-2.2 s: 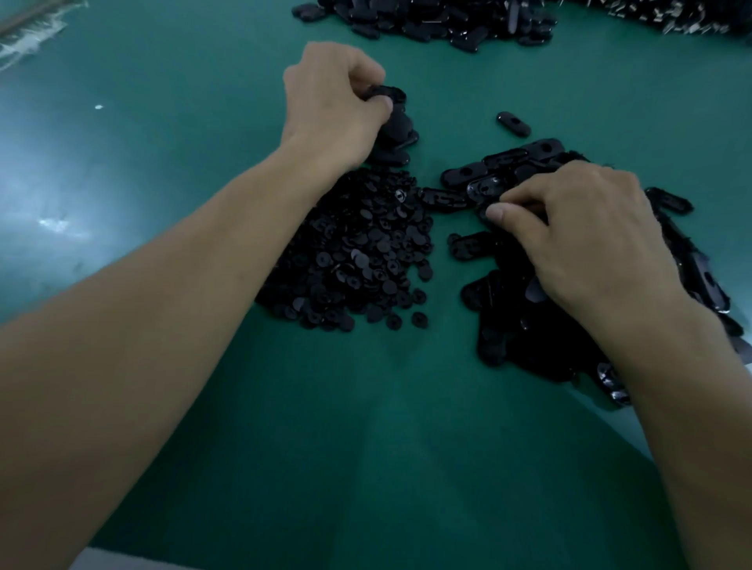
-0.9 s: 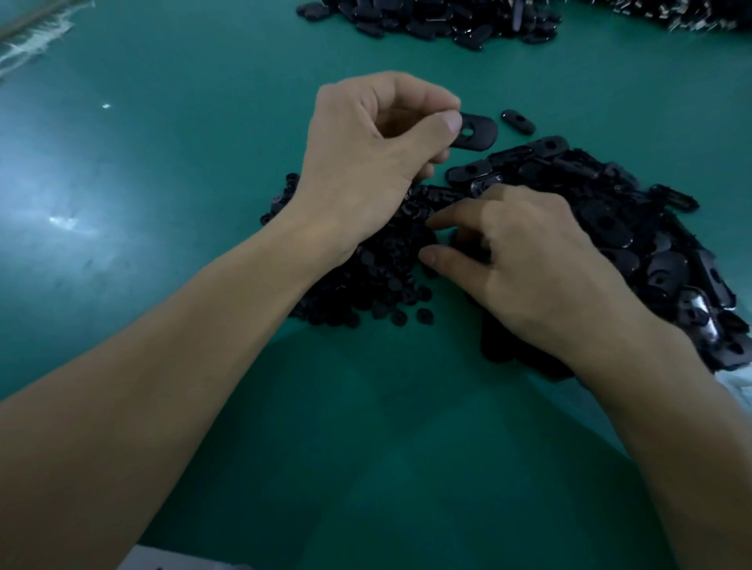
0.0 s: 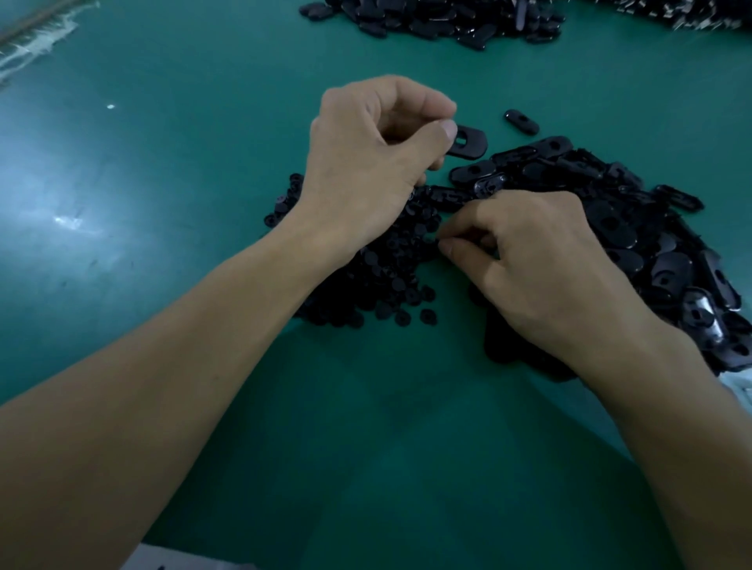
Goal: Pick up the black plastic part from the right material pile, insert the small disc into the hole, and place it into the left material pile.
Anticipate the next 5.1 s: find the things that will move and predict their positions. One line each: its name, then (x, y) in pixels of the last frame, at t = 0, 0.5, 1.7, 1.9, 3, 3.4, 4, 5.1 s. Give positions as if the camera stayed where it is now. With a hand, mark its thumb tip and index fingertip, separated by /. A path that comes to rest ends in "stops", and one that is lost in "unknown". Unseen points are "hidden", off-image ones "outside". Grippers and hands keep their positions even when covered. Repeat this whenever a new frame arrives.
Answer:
black oval plastic part: (462, 141) (462, 147) (480, 166) (488, 173) (497, 173) (484, 172) (484, 159) (490, 162)
small black disc: (443, 240) hidden (496, 159) hidden hidden hidden hidden hidden
left hand: (445, 129)/(448, 122) (448, 133)/(452, 125) (464, 157)/(474, 143) (479, 170)/(487, 154) (482, 183)/(501, 161) (483, 179)/(499, 154) (482, 178)/(490, 144) (486, 180)/(489, 150)
right hand: (443, 237)/(434, 230) (459, 221)/(446, 200) (519, 157)/(495, 134) (511, 169)/(497, 135) (499, 176)/(545, 175) (505, 178)/(534, 190) (501, 172)/(490, 142) (492, 178)/(507, 158)

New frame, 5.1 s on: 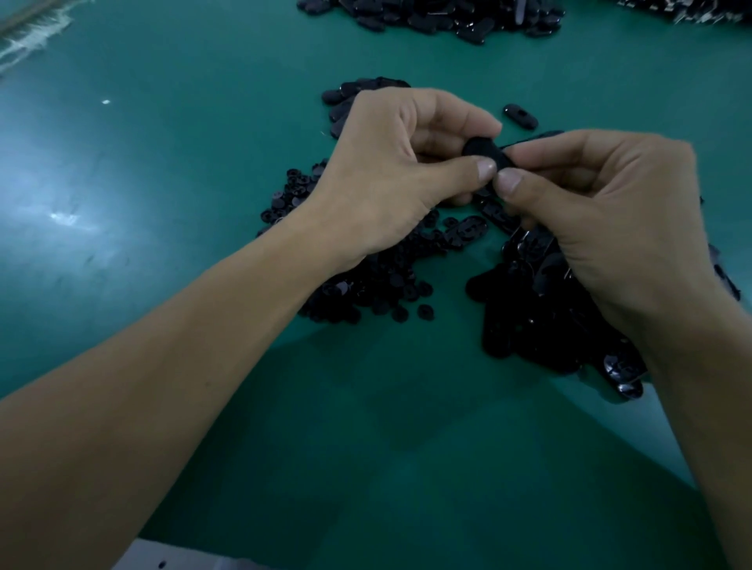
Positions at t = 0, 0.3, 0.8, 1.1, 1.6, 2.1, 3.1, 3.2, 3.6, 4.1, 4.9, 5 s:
black oval plastic part: (489, 156) (487, 157) (488, 165) (487, 161) (396, 57) (390, 95) hidden hidden hidden hidden hidden hidden
black oval plastic part: hidden hidden hidden hidden hidden hidden hidden hidden hidden (513, 141) (505, 137) (493, 127)
left hand: (485, 174)/(488, 144) (483, 179)/(487, 147) (481, 183)/(487, 155) (482, 176)/(488, 148) (381, 56)/(390, 49) (397, 101)/(389, 77) (477, 156)/(485, 162) (475, 166)/(481, 174) (469, 162)/(474, 169) (492, 143)/(496, 136) (508, 148)/(515, 134) (496, 132)/(499, 125)
right hand: (491, 172)/(506, 151) (496, 172)/(505, 154) (496, 174)/(506, 166) (495, 170)/(504, 159) (512, 201)/(517, 164) (518, 193)/(536, 151) (525, 192)/(527, 189) (524, 191)/(535, 164) (525, 183)/(526, 181) (521, 146)/(500, 124) (537, 136)/(541, 86) (519, 148)/(523, 108)

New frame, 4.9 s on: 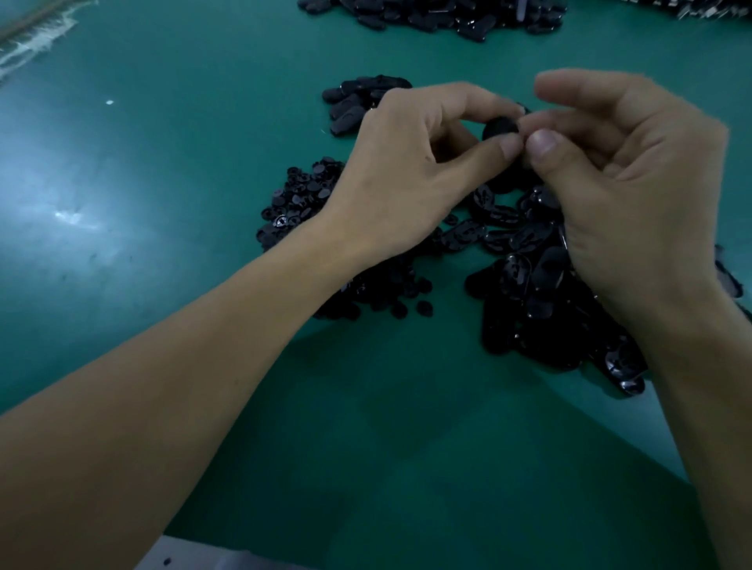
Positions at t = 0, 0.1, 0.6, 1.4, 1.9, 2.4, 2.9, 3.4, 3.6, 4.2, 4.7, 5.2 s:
black oval plastic part: (503, 133) (490, 123) (460, 121) (459, 122) (458, 128) (457, 132) (468, 141) (503, 159) (501, 159) (497, 159) (478, 155) (495, 148)
small black disc: hidden hidden hidden hidden (430, 227) (456, 199) (467, 174) (510, 148) hidden hidden hidden hidden
left hand: (505, 143)/(512, 129) (493, 127)/(497, 121) (441, 104)/(445, 100) (440, 102)/(447, 100) (441, 112)/(445, 107) (442, 116)/(445, 112) (450, 126)/(455, 120) (483, 153)/(483, 143) (485, 155)/(488, 143) (487, 172)/(495, 153) (477, 166)/(477, 139) (490, 168)/(490, 141)
right hand: (534, 131)/(539, 80) (517, 144)/(521, 103) (430, 229)/(433, 209) (438, 224)/(433, 221) (443, 226)/(428, 221) (469, 199)/(471, 199) (471, 169)/(474, 167) (516, 139)/(513, 130) (514, 144)/(513, 131) (508, 163)/(553, 163) (506, 156)/(512, 136) (508, 155)/(513, 141)

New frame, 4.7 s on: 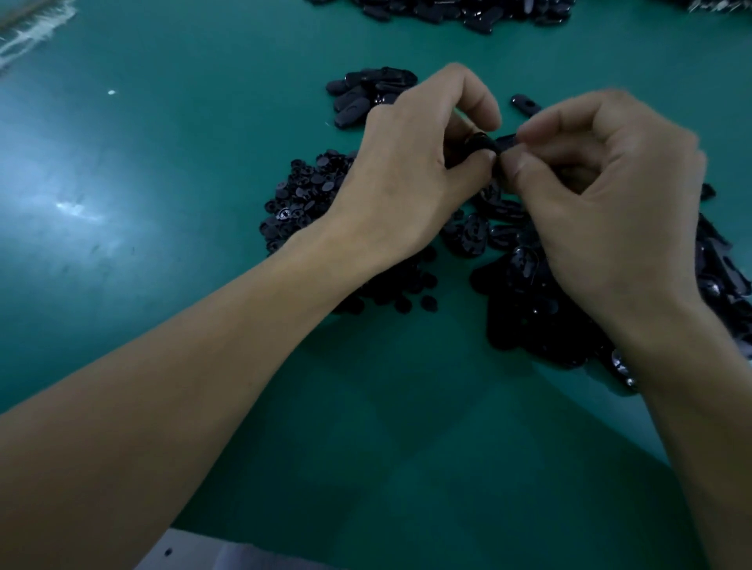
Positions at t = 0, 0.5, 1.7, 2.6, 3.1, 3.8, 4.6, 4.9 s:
black oval plastic part: (485, 147) (502, 140) (419, 85) (414, 98) hidden hidden hidden hidden
black oval plastic part: hidden hidden hidden (507, 183) (520, 136) (517, 138) (483, 128) (479, 132)
left hand: (483, 159)/(484, 131) (497, 161)/(497, 133) (411, 86)/(406, 53) (397, 94)/(408, 93) (483, 121)/(481, 165) (493, 137)/(487, 127) (465, 122)/(468, 107) (463, 127)/(468, 112)
right hand: (513, 148)/(520, 128) (515, 147)/(521, 133) (470, 210)/(480, 159) (489, 185)/(489, 185) (520, 130)/(532, 110) (537, 123)/(537, 109) (460, 224)/(452, 219) (466, 205)/(459, 213)

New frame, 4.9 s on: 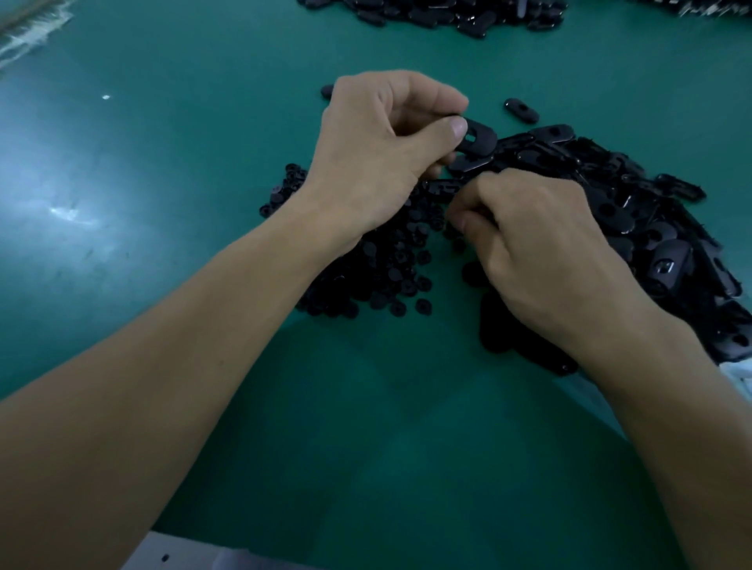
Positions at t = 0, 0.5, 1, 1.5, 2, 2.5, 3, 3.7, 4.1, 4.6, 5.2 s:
black oval plastic part: (470, 136) (472, 145) (474, 158) (494, 153) (500, 156) (502, 164) (492, 159) (494, 150) (494, 150) (496, 150) (409, 91)
small black disc: (452, 223) (478, 179) (481, 165) hidden hidden hidden hidden hidden hidden hidden hidden
left hand: (454, 131)/(459, 117) (457, 132)/(459, 122) (460, 140)/(465, 129) (472, 150)/(477, 137) (483, 157)/(488, 142) (492, 165)/(499, 148) (483, 166)/(499, 145) (492, 160)/(498, 128) (492, 168)/(488, 139) (492, 164)/(496, 134) (398, 89)/(413, 66)
right hand: (458, 208)/(451, 217) (482, 177)/(486, 175) (498, 167)/(484, 142) (508, 148)/(511, 135) (511, 150)/(513, 142) (499, 171)/(551, 147) (503, 168)/(547, 168) (510, 150)/(508, 121) (505, 158)/(513, 145) (506, 154)/(518, 148) (526, 193)/(516, 179)

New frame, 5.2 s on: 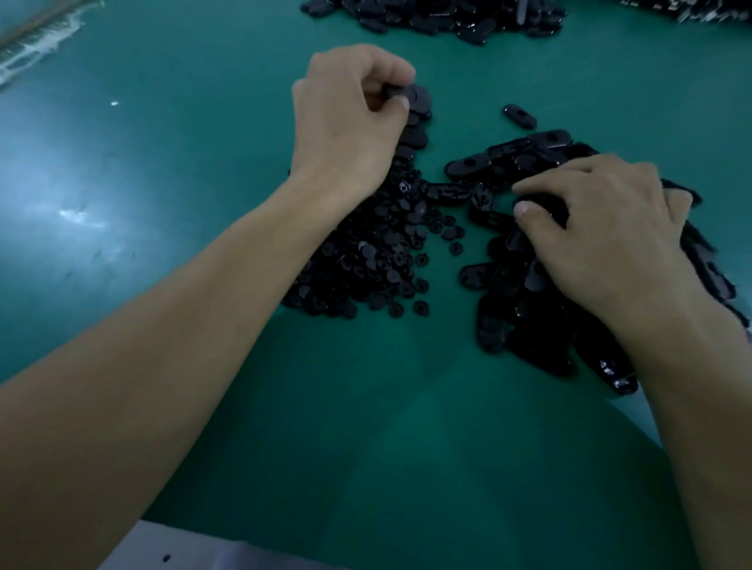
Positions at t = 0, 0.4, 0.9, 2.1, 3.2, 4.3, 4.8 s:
black oval plastic part: hidden hidden (541, 197) (504, 141) (472, 94) (468, 111) (461, 136)
left hand: (397, 97)/(412, 75) (399, 120)/(389, 91) (442, 116)/(444, 95) (488, 143)/(477, 150) (470, 115)/(483, 106) (443, 120)/(453, 107) (444, 124)/(463, 108)
right hand: (522, 198)/(513, 184) (534, 187)/(534, 189) (525, 196)/(528, 171) (522, 142)/(518, 129) (461, 196)/(465, 165) (490, 177)/(483, 188) (487, 192)/(466, 180)

